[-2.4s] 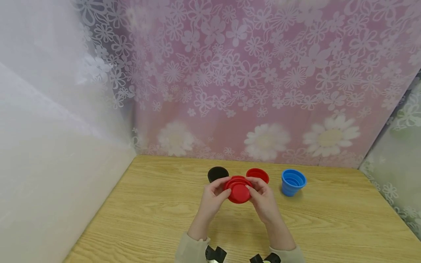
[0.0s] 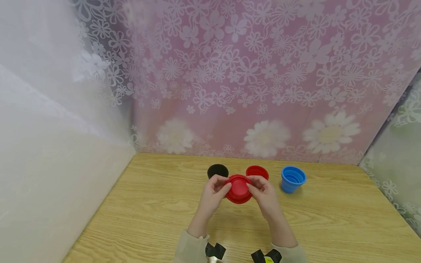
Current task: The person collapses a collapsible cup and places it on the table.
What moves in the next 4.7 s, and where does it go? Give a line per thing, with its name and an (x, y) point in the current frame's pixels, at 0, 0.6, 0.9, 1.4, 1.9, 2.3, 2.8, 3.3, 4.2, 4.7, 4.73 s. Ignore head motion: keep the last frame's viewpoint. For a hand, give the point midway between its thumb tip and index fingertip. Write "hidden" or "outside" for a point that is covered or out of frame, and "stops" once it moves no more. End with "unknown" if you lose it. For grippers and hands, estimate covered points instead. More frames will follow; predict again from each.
red collapsible cup: (239, 189) (239, 192) (235, 185) (233, 182) (233, 183) (234, 187) (232, 182) (231, 183) (236, 191) stops
left hand: (235, 182) (236, 182) (232, 176) (230, 174) (229, 177) (229, 180) (227, 173) (230, 174) (234, 179) stops

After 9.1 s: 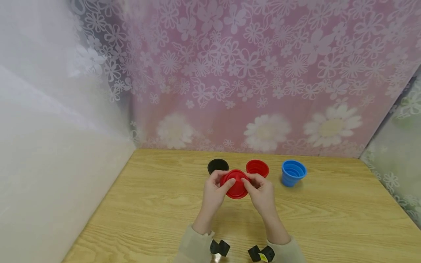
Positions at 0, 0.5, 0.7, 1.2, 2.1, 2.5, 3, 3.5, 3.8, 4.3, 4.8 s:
left hand: (238, 176) (237, 176) (237, 177) (236, 176) (233, 174) (233, 173) (233, 177) (230, 173) stops

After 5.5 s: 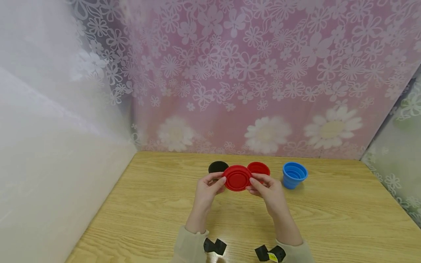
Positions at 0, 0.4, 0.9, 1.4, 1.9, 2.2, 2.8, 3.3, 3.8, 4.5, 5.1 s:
red collapsible cup: (237, 178) (238, 179) (240, 180) (240, 180) (239, 181) (239, 181) (238, 181) (236, 180) (215, 182) (192, 181) (187, 179)
left hand: (230, 176) (230, 176) (231, 176) (231, 176) (232, 178) (232, 179) (231, 178) (230, 176) (210, 178) (188, 177) (184, 175)
right hand: (255, 177) (256, 175) (257, 176) (257, 177) (256, 178) (256, 180) (255, 177) (251, 177) (230, 180) (206, 180) (200, 178)

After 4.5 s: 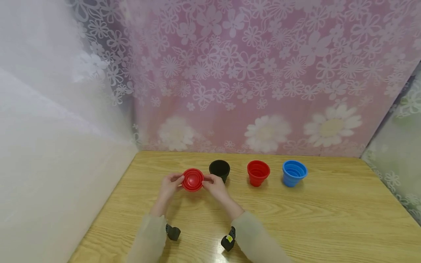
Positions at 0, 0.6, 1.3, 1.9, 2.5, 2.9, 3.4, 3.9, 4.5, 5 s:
black collapsible cup: (220, 171) (220, 171) (220, 171) (220, 171) (220, 171) (220, 171) (220, 171) (219, 169) (222, 167) (230, 171)
left hand: (189, 175) (185, 173) (184, 176) (186, 169) (207, 174) (213, 173) (216, 171) (216, 172) (221, 172) (226, 174)
right hand: (207, 179) (200, 177) (198, 179) (206, 180) (234, 174) (237, 173) (234, 166) (231, 168) (236, 169) (246, 172)

